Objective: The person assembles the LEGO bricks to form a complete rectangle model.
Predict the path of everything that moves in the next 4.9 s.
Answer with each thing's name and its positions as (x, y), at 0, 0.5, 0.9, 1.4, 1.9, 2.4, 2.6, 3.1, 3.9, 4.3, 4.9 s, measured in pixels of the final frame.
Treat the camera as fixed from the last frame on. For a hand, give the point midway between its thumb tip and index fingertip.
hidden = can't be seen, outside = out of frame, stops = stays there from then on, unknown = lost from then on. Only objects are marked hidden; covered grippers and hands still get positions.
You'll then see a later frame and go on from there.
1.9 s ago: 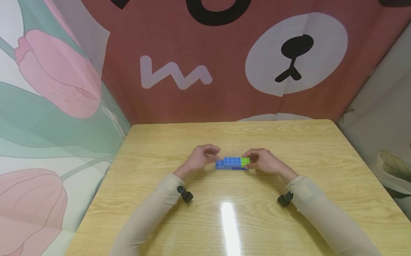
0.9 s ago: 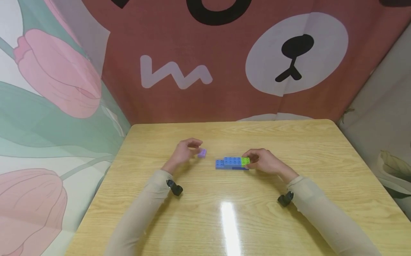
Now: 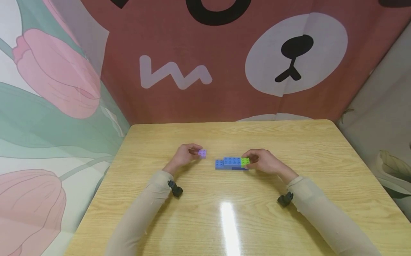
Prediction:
small light purple brick: (202, 154) (202, 154) (202, 154) (205, 154) (211, 156) (216, 159) (218, 161) stops
left hand: (203, 154) (203, 154) (203, 154) (206, 154) (213, 157) (217, 160) (219, 161) stops

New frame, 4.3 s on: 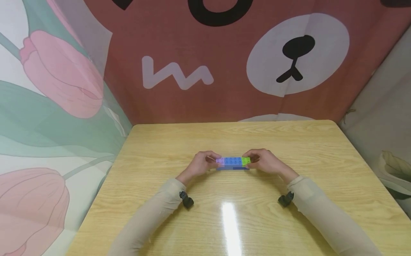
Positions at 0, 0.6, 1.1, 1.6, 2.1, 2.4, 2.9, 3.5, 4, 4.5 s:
small lime green brick: (246, 161) (246, 161) (246, 161) (246, 161) (246, 161) (246, 161) (245, 158) (245, 155) stops
small light purple brick: (221, 161) (220, 161) (221, 161) (221, 162) (221, 161) (220, 161) (220, 158) (220, 155) stops

